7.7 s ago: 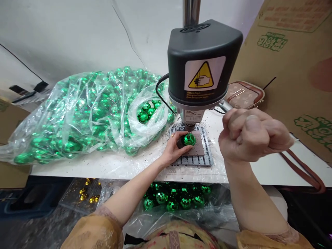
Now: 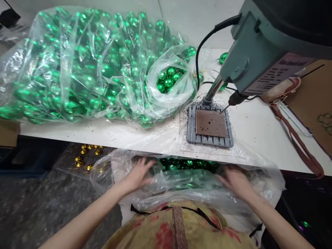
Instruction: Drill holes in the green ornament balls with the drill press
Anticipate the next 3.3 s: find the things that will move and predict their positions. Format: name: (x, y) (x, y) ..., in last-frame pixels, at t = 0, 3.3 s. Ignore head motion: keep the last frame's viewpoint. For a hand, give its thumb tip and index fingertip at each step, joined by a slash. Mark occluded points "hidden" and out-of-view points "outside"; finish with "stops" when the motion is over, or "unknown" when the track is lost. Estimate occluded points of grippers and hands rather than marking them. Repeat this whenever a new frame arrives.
large clear bag full of green balls: (93, 69) (134, 79)
open clear plastic bag with green balls: (187, 178) (129, 152)
left hand: (150, 176)/(155, 164) outside

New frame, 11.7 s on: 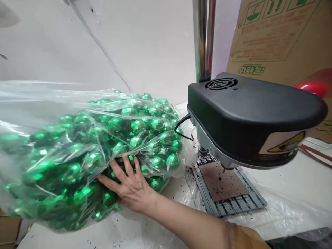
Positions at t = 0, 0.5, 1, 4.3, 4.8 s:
large clear bag full of green balls: (93, 159) (115, 159) (125, 159) (116, 171) (112, 176)

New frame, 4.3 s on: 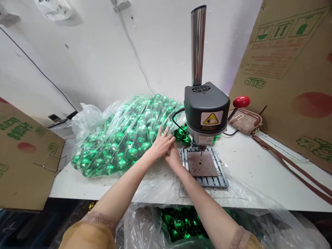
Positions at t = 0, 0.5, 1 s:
left hand: (170, 142)/(174, 140) (160, 150)/(159, 152) (161, 153)/(163, 143)

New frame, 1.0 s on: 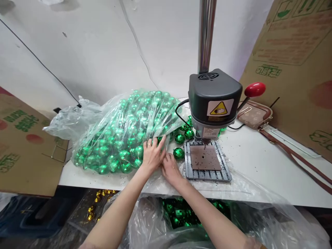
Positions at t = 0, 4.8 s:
large clear bag full of green balls: (124, 133) (141, 132)
left hand: (163, 146)/(165, 136) (210, 159)/(203, 146)
right hand: (156, 164)/(158, 154) (247, 61)/(256, 92)

